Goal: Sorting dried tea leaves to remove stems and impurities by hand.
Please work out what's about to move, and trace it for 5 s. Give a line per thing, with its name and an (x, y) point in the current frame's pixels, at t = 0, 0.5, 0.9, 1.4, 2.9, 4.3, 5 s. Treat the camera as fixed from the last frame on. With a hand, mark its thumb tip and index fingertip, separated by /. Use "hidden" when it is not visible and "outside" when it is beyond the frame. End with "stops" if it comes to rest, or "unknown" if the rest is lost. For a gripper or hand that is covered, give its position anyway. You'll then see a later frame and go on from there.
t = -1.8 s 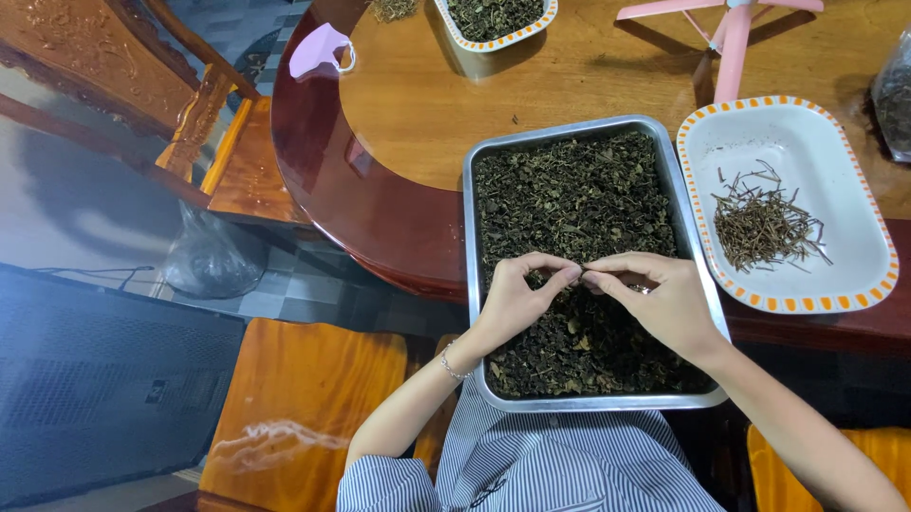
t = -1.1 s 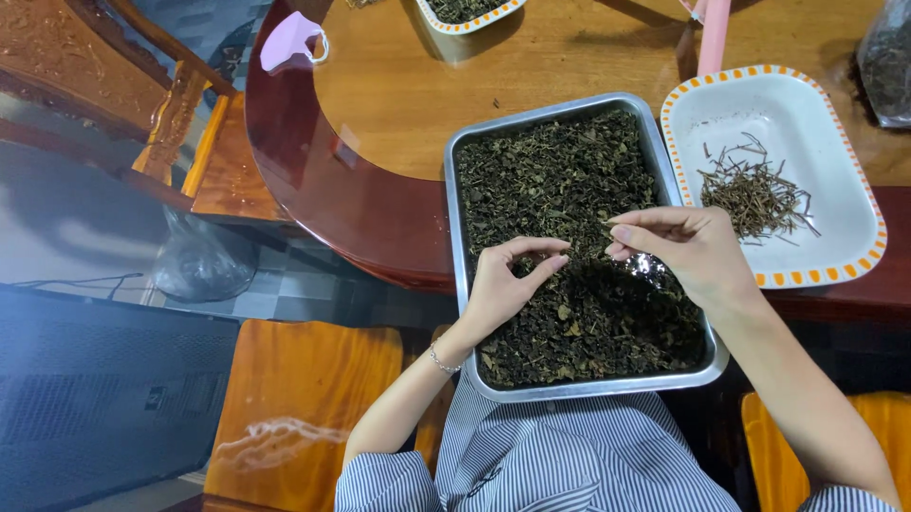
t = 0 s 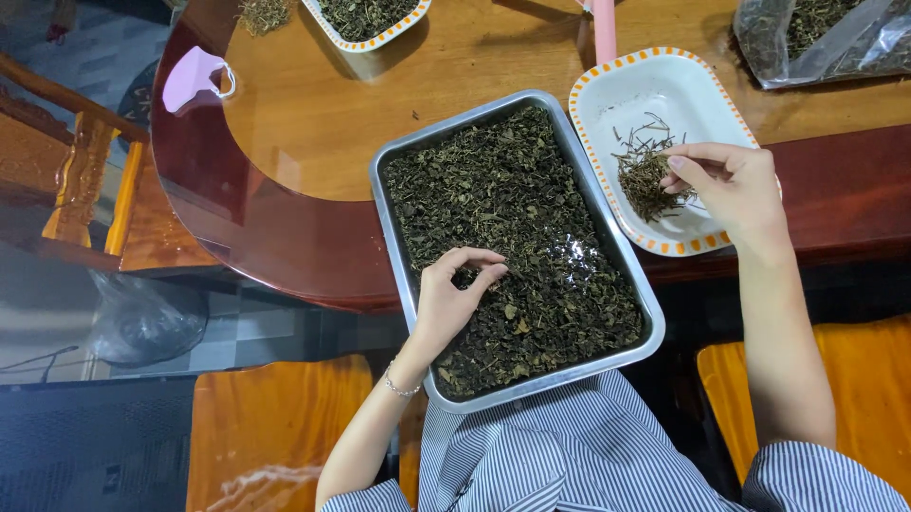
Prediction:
left hand: (502, 268)/(504, 260) (500, 265)/(503, 258) (499, 266)/(501, 256) (484, 258)/(492, 252) (473, 216)/(468, 217) (449, 206)/(448, 215) (475, 212)/(483, 210)
right hand: (672, 160)/(667, 152) (668, 165)/(654, 159) (672, 171)/(666, 167) (658, 192)/(655, 196) (505, 208)/(508, 203) (483, 222)/(486, 211) (488, 210)/(488, 201)

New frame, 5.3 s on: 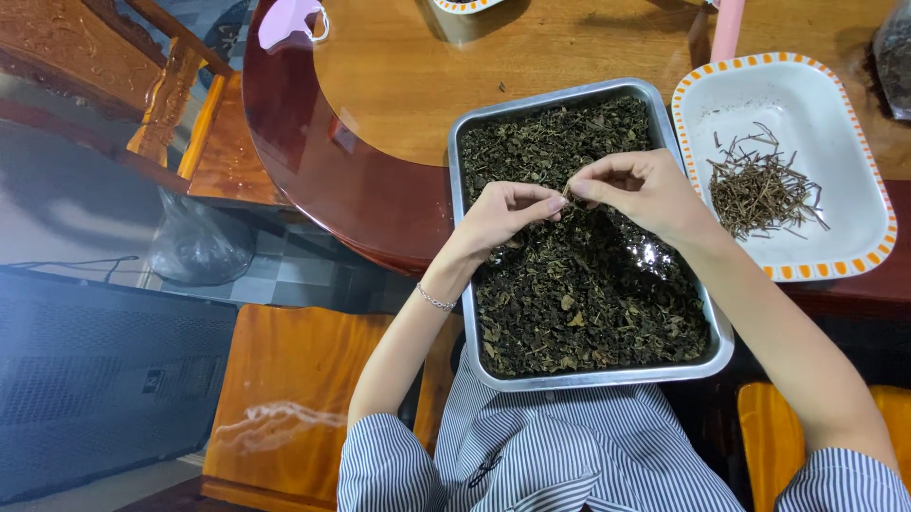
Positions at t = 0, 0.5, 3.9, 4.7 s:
left hand: (563, 203)/(567, 198) (572, 212)/(575, 206) (448, 297)/(412, 260) (451, 200)/(462, 177)
right hand: (577, 189)/(575, 180) (580, 190)/(579, 189) (682, 318)/(663, 320) (500, 215)/(505, 209)

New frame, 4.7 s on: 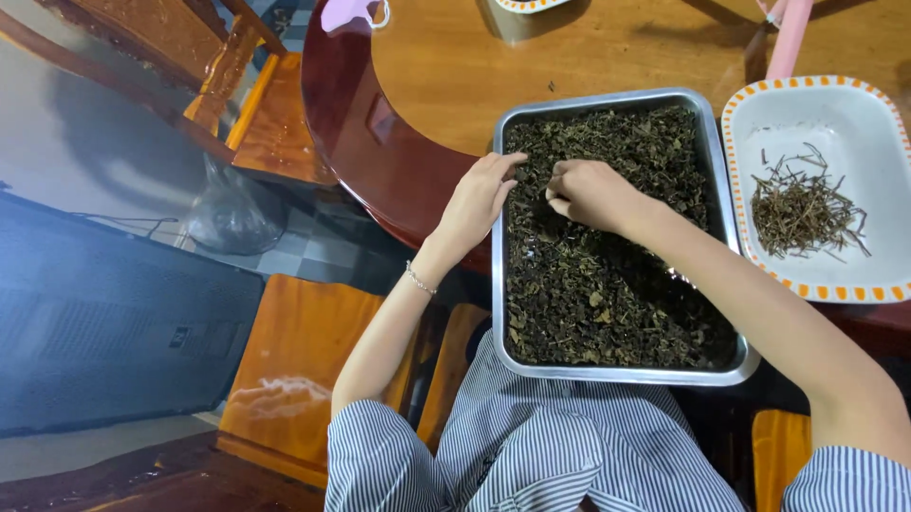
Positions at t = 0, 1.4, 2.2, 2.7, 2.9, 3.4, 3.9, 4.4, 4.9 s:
handful of dried tea leaves: hidden hidden hidden (609, 157) (612, 168) (609, 181) (606, 194) (602, 209) (605, 193)
left hand: (512, 180)/(525, 158) (571, 168)/(571, 174) (611, 192)/(613, 188) (603, 182)/(598, 140) (596, 181)/(599, 163) (585, 169)/(588, 140) (577, 220)/(575, 162) (593, 234)/(594, 193) (608, 215)/(607, 190)
right hand: (552, 202)/(557, 197) (732, 197)/(732, 191) (692, 149)/(681, 141) (617, 176)/(624, 149) (623, 187)/(628, 164) (650, 171)/(647, 164) (589, 170)/(589, 163) (612, 229)/(618, 189) (622, 206)/(618, 181)

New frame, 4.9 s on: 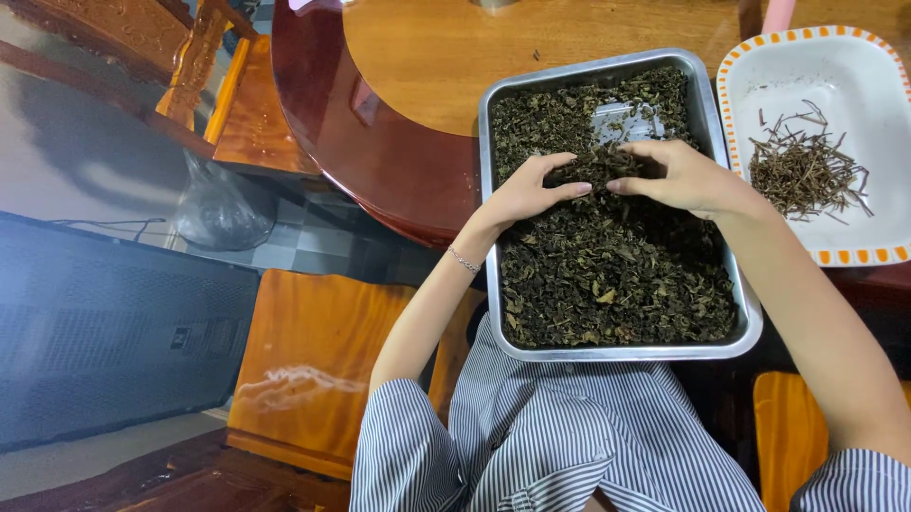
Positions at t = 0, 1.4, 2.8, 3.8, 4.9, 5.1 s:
handful of dried tea leaves: (595, 169) (576, 173) (569, 170) (572, 168) (585, 169) hidden
left hand: (599, 192)/(596, 165) (585, 187)/(580, 160) (597, 158)/(581, 154) (588, 155)/(597, 152) (592, 173)/(608, 154) (597, 183)/(607, 163)
right hand: (613, 182)/(607, 155) (604, 191)/(606, 186) (590, 196)/(603, 185) (605, 188)/(606, 179) (626, 169)/(628, 164) (679, 153)/(685, 151)

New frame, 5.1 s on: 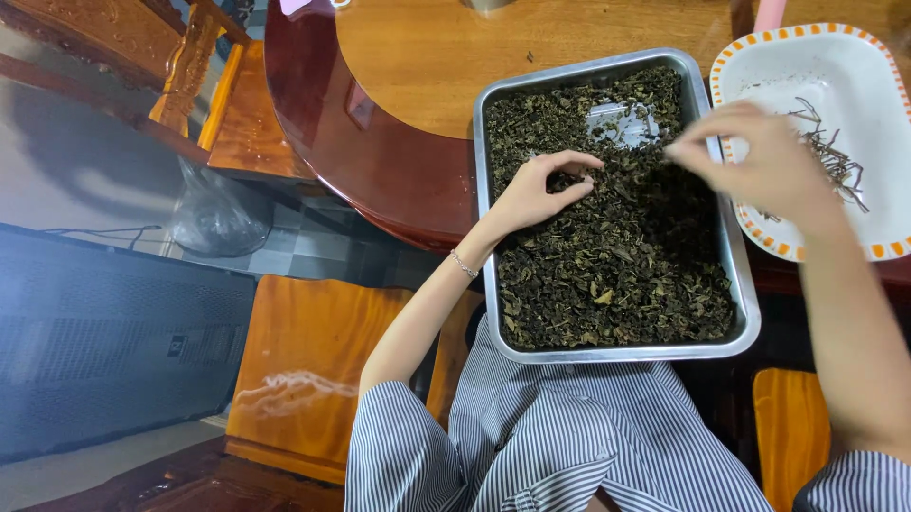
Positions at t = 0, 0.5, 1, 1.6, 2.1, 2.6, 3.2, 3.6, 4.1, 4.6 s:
handful of dried tea leaves: hidden hidden hidden hidden (605, 232) (592, 205) (577, 207) (559, 208) stops
left hand: (592, 186)/(602, 165) (594, 193)/(599, 188) (590, 181)/(592, 179) (578, 167)/(590, 156) (584, 283)/(588, 196) (580, 230)/(583, 180) (573, 222)/(577, 192) (575, 220)/(585, 191) (577, 219)/(576, 189) (571, 220)/(578, 194)
right hand: (674, 155)/(680, 152) (663, 183)/(661, 175) (618, 178)/(624, 169) (619, 178)/(626, 173) (634, 266)/(633, 186) (613, 220)/(596, 182) (620, 215)/(601, 189) (627, 222)/(613, 207) (606, 234)/(608, 230) (640, 232)/(636, 224)

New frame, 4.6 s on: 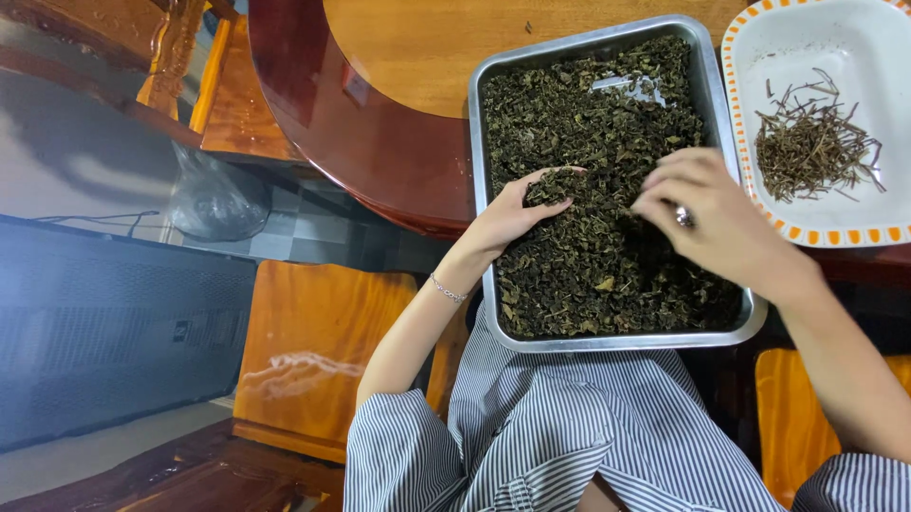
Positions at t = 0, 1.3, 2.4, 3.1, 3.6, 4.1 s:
right hand: (644, 214)/(639, 205) (605, 223)/(608, 215) (617, 230)/(618, 223) (874, 134)/(875, 117) unknown

